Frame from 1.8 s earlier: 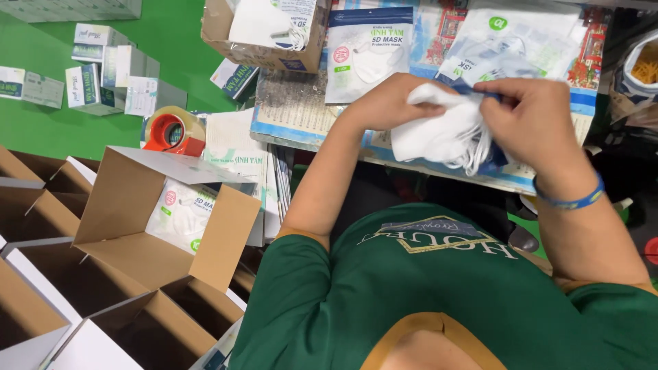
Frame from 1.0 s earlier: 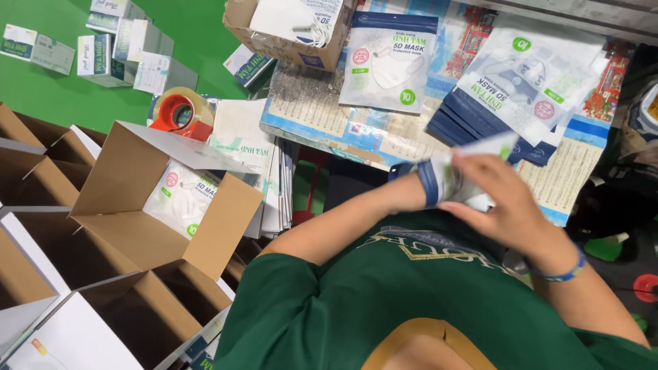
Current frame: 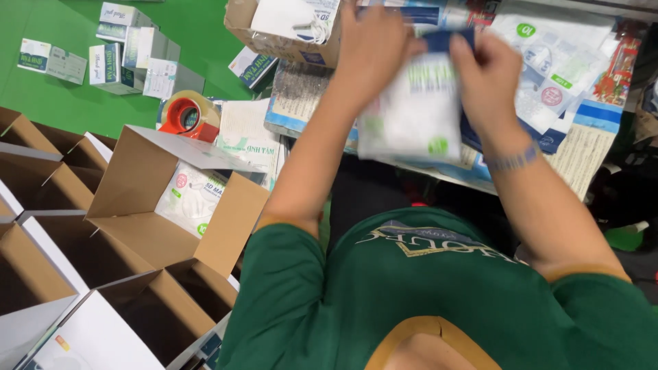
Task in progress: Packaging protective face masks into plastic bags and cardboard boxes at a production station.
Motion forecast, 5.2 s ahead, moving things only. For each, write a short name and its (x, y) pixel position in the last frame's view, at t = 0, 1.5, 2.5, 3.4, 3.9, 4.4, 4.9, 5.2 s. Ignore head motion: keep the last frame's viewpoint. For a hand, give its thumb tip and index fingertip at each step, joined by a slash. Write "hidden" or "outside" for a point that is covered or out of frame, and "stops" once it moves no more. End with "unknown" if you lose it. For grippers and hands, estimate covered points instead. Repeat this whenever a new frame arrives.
white and navy mask pouch: (414, 100) (407, 46) stops
left hand: (426, 45)/(406, 41) (392, 113)/(390, 108) (385, 115)/(382, 112) (385, 113)/(383, 112) (389, 113)/(389, 113) (394, 122)/(393, 122) outside outside
right hand: (454, 49)/(456, 59) (522, 135)/(560, 112) (515, 135)/(558, 111) outside unknown

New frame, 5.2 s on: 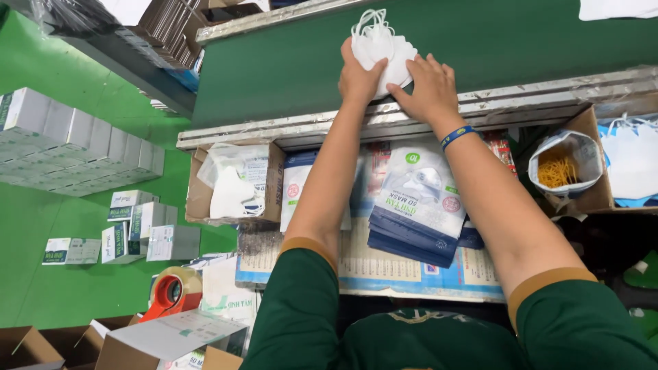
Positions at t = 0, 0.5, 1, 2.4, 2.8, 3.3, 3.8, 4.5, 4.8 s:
bunch of white face masks: (382, 57) (365, 226) (336, 276) (345, 284) (415, 294) (418, 296) (390, 272) hidden hidden
white and navy mask pouch: (419, 200) (419, 200) (419, 200) (419, 200) (418, 205) (412, 204) (400, 228) (398, 309) (412, 368)
left hand: (382, 58)/(349, 47) (359, 244)/(309, 188) (327, 285)/(285, 243) (337, 286)/(335, 265) (410, 288)/(419, 273) (411, 290)/(423, 273) (378, 261)/(389, 241) (406, 308)/(419, 293) (413, 364)/(423, 355)
right hand: (390, 88)/(409, 63) (387, 243)/(374, 222) (343, 293)/(336, 261) (422, 242)/(422, 235) (429, 219)/(432, 217) (413, 217)/(404, 201) (418, 246)/(408, 229) (377, 357)/(354, 324) (407, 364)/(396, 332)

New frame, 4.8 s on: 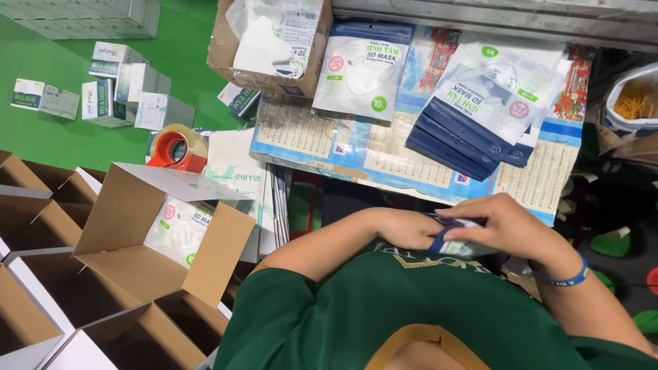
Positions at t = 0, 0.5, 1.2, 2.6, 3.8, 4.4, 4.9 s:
white and navy mask pouch: (461, 236) (440, 205) (375, 61) (396, 58) stops
bunch of white face masks: hidden hidden hidden hidden outside outside (478, 73)
left hand: (443, 247)/(450, 243) (421, 177)/(415, 172) (385, 103)/(378, 71) (358, 129)/(356, 122) (361, 137)/(359, 130) outside (467, 107)/(424, 30)
right hand: (453, 235)/(444, 208) (449, 177)/(449, 172) (412, 109)/(438, 70) (501, 142)/(530, 120) outside outside (490, 122)/(488, 85)

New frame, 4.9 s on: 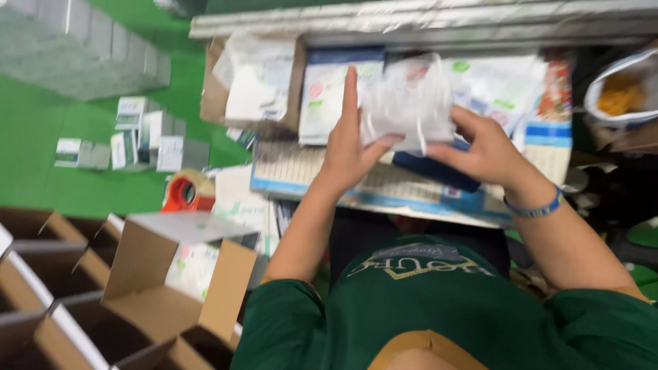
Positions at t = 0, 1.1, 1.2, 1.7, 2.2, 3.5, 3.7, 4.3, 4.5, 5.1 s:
bunch of white face masks: (407, 105) (367, 199) (370, 188) (441, 211) (423, 175) hidden hidden hidden hidden hidden
white and navy mask pouch: (478, 108) (478, 108) (478, 108) (462, 110) (457, 126) (426, 254) (425, 252) (338, 110) (324, 112) (324, 112)
left hand: (401, 140)/(348, 71) (355, 197)/(358, 185) (359, 187)/(350, 172) (443, 205)/(436, 183) (411, 166)/(426, 144) (407, 237)/(404, 205) (408, 226)/(405, 219) (361, 124)/(352, 98) (349, 150)/(337, 127) (333, 177)/(329, 179)
right hand: (427, 151)/(422, 113) (455, 146)/(454, 138) (459, 146)/(459, 137) (463, 138)/(468, 124) (461, 145)/(449, 132) (446, 228)/(443, 217) (441, 224)/(433, 217) (365, 100)/(379, 64) (474, 130)/(467, 113) (499, 157)/(510, 134)

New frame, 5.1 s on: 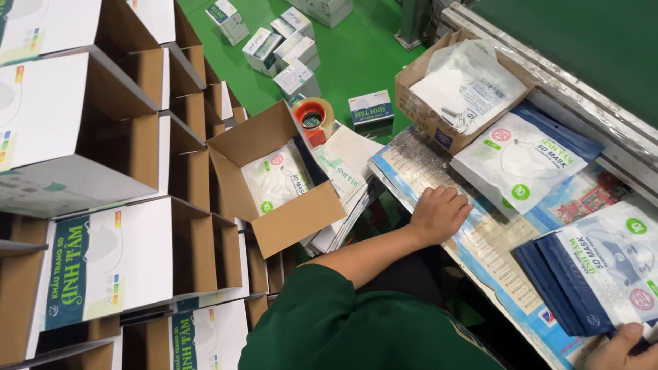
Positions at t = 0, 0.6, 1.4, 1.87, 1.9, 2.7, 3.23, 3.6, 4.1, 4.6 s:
left hand: (470, 209)/(464, 207) (467, 206)/(462, 206) (470, 208)/(465, 208) (470, 213)/(464, 213) (467, 212)/(461, 213) (460, 200)/(455, 199) (459, 202)/(453, 200) (458, 199)/(452, 197) (459, 210)/(455, 209) outside/(655, 137)
right hand: (632, 327)/outside (616, 320)/outside (625, 330)/outside (621, 338)/outside (621, 337)/outside outside (606, 318)/outside (600, 315)/(657, 328) outside outside

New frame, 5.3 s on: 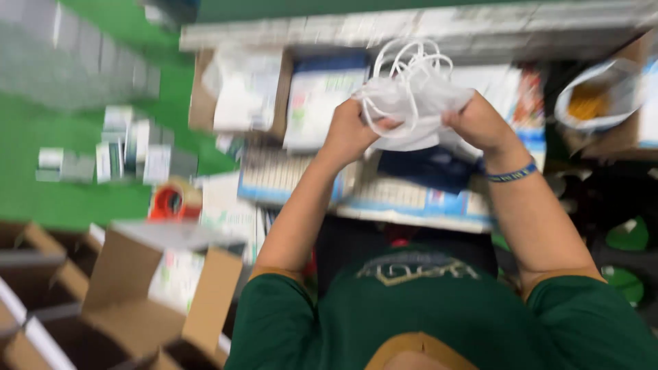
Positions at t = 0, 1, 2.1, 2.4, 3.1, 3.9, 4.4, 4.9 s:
bunch of white face masks: (413, 105) (364, 203) (378, 256) (388, 252) (394, 251) (355, 215) hidden hidden
white and navy mask pouch: (463, 128) (463, 128) (411, 157) (412, 155) (400, 162) (416, 192) (394, 238) (397, 256)
left hand: (399, 124)/(390, 101) (347, 208)/(350, 192) (374, 254)/(376, 241) (380, 248)/(380, 242) (380, 249)/(395, 234) (372, 193)/(380, 183) (391, 242)/(403, 228) (370, 248)/(361, 209)
right hand: (439, 114)/(424, 98) (378, 211)/(372, 193) (404, 197)/(412, 196) (410, 186)/(417, 187) (403, 176)/(391, 167) (375, 219)/(375, 189) (367, 282)/(345, 249) (402, 237)/(404, 231)

